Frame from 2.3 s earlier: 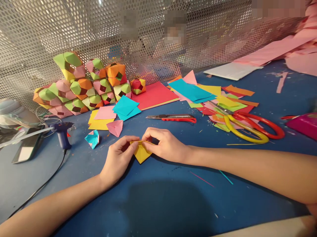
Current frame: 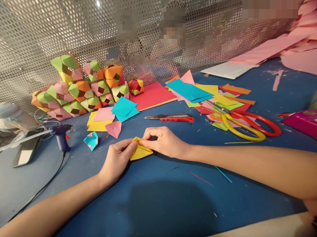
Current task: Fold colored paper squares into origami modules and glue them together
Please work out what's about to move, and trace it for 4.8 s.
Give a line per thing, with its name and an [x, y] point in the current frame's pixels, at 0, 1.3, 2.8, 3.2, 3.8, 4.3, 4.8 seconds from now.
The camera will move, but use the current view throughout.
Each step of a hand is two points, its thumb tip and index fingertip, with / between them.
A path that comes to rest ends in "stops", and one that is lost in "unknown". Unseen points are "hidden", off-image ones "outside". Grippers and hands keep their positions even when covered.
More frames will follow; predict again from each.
left hand: [138, 143]/[143, 141] [140, 147]/[139, 148] [138, 145]/[142, 140] [136, 145]/[140, 144] [137, 144]/[137, 146] [136, 142]/[137, 138] [137, 145]/[141, 142]

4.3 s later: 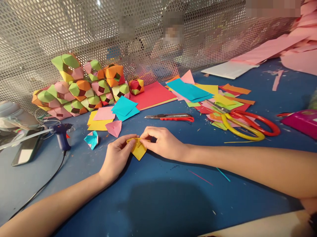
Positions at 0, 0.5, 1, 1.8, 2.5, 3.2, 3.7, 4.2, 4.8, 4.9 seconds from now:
yellow origami module: [138, 149] [141, 151] [141, 152] [140, 146] [140, 148] [143, 153] [143, 157] [138, 149] [138, 153] [138, 155]
left hand: [136, 141]/[138, 137] [138, 144]/[141, 141] [138, 144]/[139, 145] [135, 140]/[136, 136] [138, 143]/[141, 140] [142, 148]/[141, 150] [141, 150]/[138, 154] [138, 143]/[134, 145] [136, 147]/[134, 149] [136, 149]/[135, 151]
right hand: [143, 140]/[144, 144] [143, 142]/[144, 145] [142, 143]/[144, 145] [142, 137]/[141, 140] [142, 138]/[143, 142] [141, 142]/[143, 147] [141, 148]/[140, 151] [141, 141]/[144, 145] [135, 128]/[131, 129] [126, 125]/[120, 123]

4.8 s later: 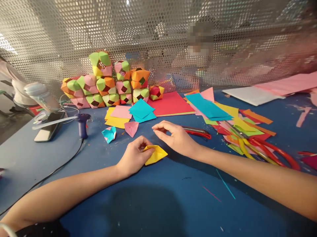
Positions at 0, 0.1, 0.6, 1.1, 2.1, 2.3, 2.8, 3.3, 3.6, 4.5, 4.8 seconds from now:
yellow origami module: [155, 154] [155, 156] [140, 143] [142, 142] [144, 146] [144, 143] [142, 137] [142, 141] [142, 141] stops
pink origami module: [131, 128] [131, 128] [145, 119] [158, 137] [156, 135] [157, 134] [147, 147] [147, 145] [145, 145] stops
left hand: [154, 149]/[151, 150] [154, 150]/[152, 151] [139, 141]/[143, 134] [138, 139]/[144, 133] [144, 140]/[143, 141] [142, 137]/[142, 138] [144, 138]/[142, 138] [148, 143]/[145, 140] [143, 142]/[142, 139] [143, 141]/[138, 140] [144, 143]/[142, 142]
right hand: [156, 131]/[152, 130] [146, 126]/[140, 122] [146, 119]/[145, 121] [156, 137]/[155, 135] [159, 132]/[163, 136] [160, 131]/[164, 135] [149, 142]/[152, 146] [149, 138]/[155, 144] [148, 141]/[149, 137] [149, 139]/[151, 140] [150, 140]/[151, 142]

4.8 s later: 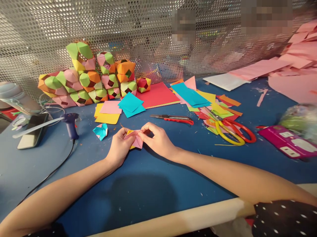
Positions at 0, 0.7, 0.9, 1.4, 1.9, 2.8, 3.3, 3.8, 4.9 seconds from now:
yellow origami module: [131, 136] [134, 133] [135, 131] [135, 133] [136, 135] [134, 145] [134, 145] [134, 145] [138, 140]
pink origami module: [137, 140] [137, 140] [138, 139] [138, 141] [137, 143] [138, 144] [138, 144] [138, 146] [139, 147]
left hand: [136, 137]/[134, 136] [136, 138]/[137, 136] [137, 136]/[137, 133] [136, 138]/[136, 136] [134, 140]/[135, 139] [43, 138]/[44, 135] [44, 129]/[34, 127] [43, 139]/[35, 130] [137, 146]/[138, 140]
right hand: [141, 133]/[142, 135] [140, 133]/[141, 133] [141, 132]/[142, 132] [140, 135]/[139, 137] [139, 139]/[136, 138] [139, 141]/[136, 140] [139, 141]/[136, 141] [138, 141]/[136, 141] [139, 140]/[139, 135]

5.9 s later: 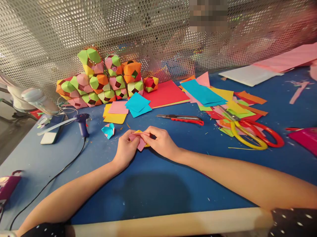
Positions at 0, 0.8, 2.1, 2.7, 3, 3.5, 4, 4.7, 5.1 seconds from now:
yellow origami module: [141, 135] [141, 136] hidden [111, 135] [130, 136] [135, 139] stops
pink origami module: [141, 142] [140, 141] hidden [112, 139] [128, 139] [133, 143] stops
purple hot glue gun: [83, 120] [83, 120] hidden [160, 125] [160, 136] [153, 143] stops

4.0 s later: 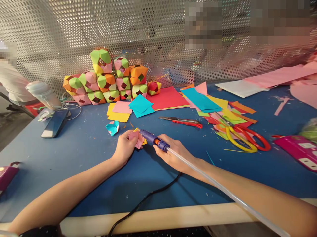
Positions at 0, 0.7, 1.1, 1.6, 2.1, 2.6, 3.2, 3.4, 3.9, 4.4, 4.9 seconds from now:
yellow origami module: [140, 136] [140, 137] [140, 136] [141, 136] [141, 136] [141, 137] [142, 137] [142, 137] [140, 134] [143, 141] [150, 153]
pink origami module: [138, 140] [138, 141] [139, 140] [139, 141] [139, 141] [139, 141] [140, 142] [140, 141] [138, 137] [140, 142] [148, 154]
purple hot glue gun: [156, 141] [154, 142] [156, 141] [156, 141] [157, 142] [157, 142] [157, 142] [158, 140] [162, 135] [162, 131] [164, 130]
left hand: [139, 136]/[142, 136] [140, 137]/[143, 136] [140, 137]/[143, 135] [139, 137]/[142, 137] [139, 137]/[141, 137] [138, 137]/[141, 137] [139, 137]/[142, 137] [139, 137]/[142, 138] [138, 136]/[139, 135] [142, 141]/[141, 139] [149, 151]/[146, 150]
right hand: [156, 147]/[155, 145] [157, 148]/[155, 146] [158, 147]/[157, 146] [158, 147]/[158, 146] [158, 147]/[158, 146] [158, 147]/[159, 146] [158, 147]/[158, 147] [159, 146]/[159, 146] [161, 142]/[162, 141] [159, 138]/[162, 132] [163, 159]/[164, 155]

